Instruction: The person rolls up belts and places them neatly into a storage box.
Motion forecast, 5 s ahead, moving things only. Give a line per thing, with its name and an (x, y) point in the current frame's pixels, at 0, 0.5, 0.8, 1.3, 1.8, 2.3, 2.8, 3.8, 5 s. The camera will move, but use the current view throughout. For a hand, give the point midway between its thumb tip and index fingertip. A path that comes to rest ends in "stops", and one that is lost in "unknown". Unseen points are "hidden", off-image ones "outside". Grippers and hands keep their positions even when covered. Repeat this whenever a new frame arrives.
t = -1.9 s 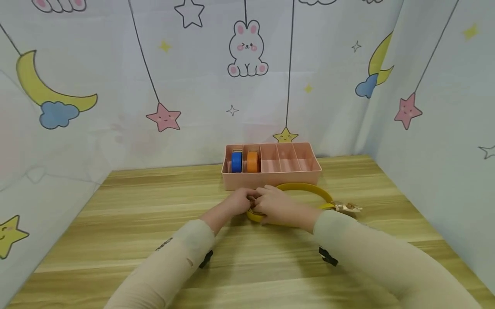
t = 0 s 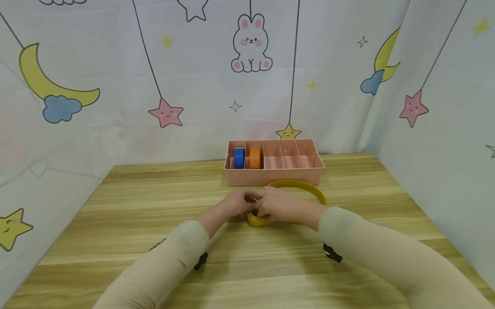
yellow belt with gold buckle: (292, 185) (293, 186) (288, 223) (287, 186) (284, 219) (287, 220) (294, 201) (296, 204) (271, 225)
left hand: (255, 202) (252, 203) (252, 203) (259, 207) (261, 207) (261, 208) (266, 213) (262, 217) (265, 219)
right hand: (259, 221) (256, 222) (256, 220) (258, 219) (279, 204) (309, 210) (329, 190) (330, 193) (277, 217)

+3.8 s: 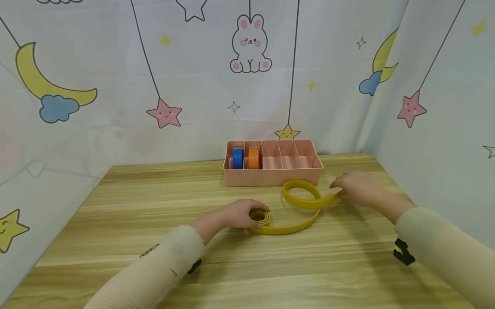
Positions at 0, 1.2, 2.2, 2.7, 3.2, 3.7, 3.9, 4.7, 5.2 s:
yellow belt with gold buckle: (295, 204) (270, 226) (267, 222) (271, 226) (271, 223) (273, 225) (273, 226) (269, 223) (272, 226)
right hand: (329, 193) (276, 218) (264, 225) (273, 227) (273, 224) (274, 224) (275, 224) (270, 224) (274, 226)

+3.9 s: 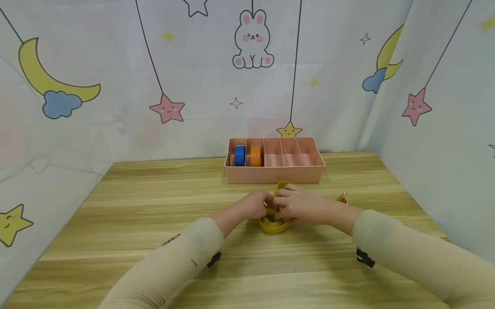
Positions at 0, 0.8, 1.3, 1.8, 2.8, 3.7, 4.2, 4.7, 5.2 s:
yellow belt with gold buckle: (274, 223) (270, 220) (273, 224) (271, 222) (271, 222) (274, 223) (274, 218) (277, 216) (282, 213)
right hand: (276, 222) (272, 222) (275, 224) (272, 225) (272, 225) (278, 223) (275, 221) (278, 217) (288, 198)

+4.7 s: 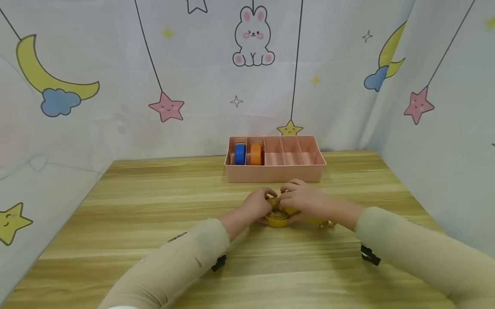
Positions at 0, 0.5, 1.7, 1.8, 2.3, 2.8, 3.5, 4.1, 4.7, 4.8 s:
yellow belt with gold buckle: (278, 215) (283, 212) (284, 212) (284, 212) (283, 212) (281, 213) (275, 216) (270, 215) (263, 211) (263, 211)
left hand: (269, 202) (269, 202) (269, 203) (269, 203) (269, 203) (269, 203) (270, 204) (266, 199) (256, 196) (257, 196)
right hand: (279, 216) (289, 197) (331, 191) (333, 193) (336, 196) (298, 225) (284, 215) (273, 218) (259, 214) (258, 215)

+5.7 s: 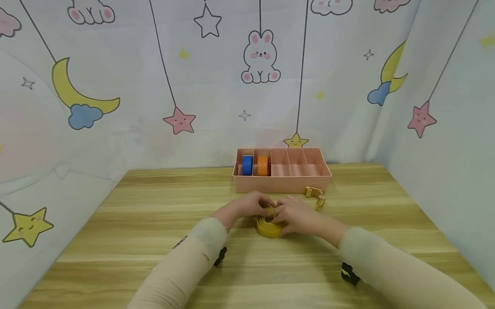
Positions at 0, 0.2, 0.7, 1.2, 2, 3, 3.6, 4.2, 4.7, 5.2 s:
yellow belt with gold buckle: (269, 225) (268, 223) (267, 221) (270, 226) (267, 221) (265, 228) (265, 227) (273, 215) (277, 199) (282, 200)
right hand: (270, 229) (269, 229) (266, 228) (273, 229) (267, 230) (270, 234) (268, 232) (272, 217) (277, 202) (277, 199)

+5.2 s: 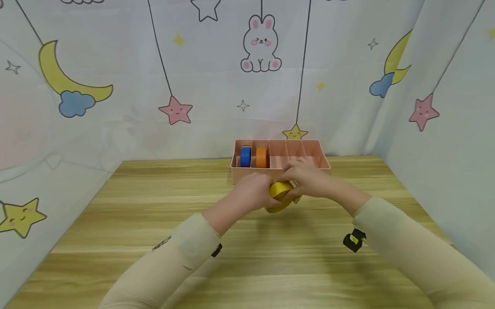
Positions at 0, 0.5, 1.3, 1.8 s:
yellow belt with gold buckle: (281, 194) (281, 179) (278, 146) (281, 150)
left hand: (273, 197) (274, 179) (273, 155) (278, 161)
right hand: (276, 192) (281, 165) (299, 172) (300, 172)

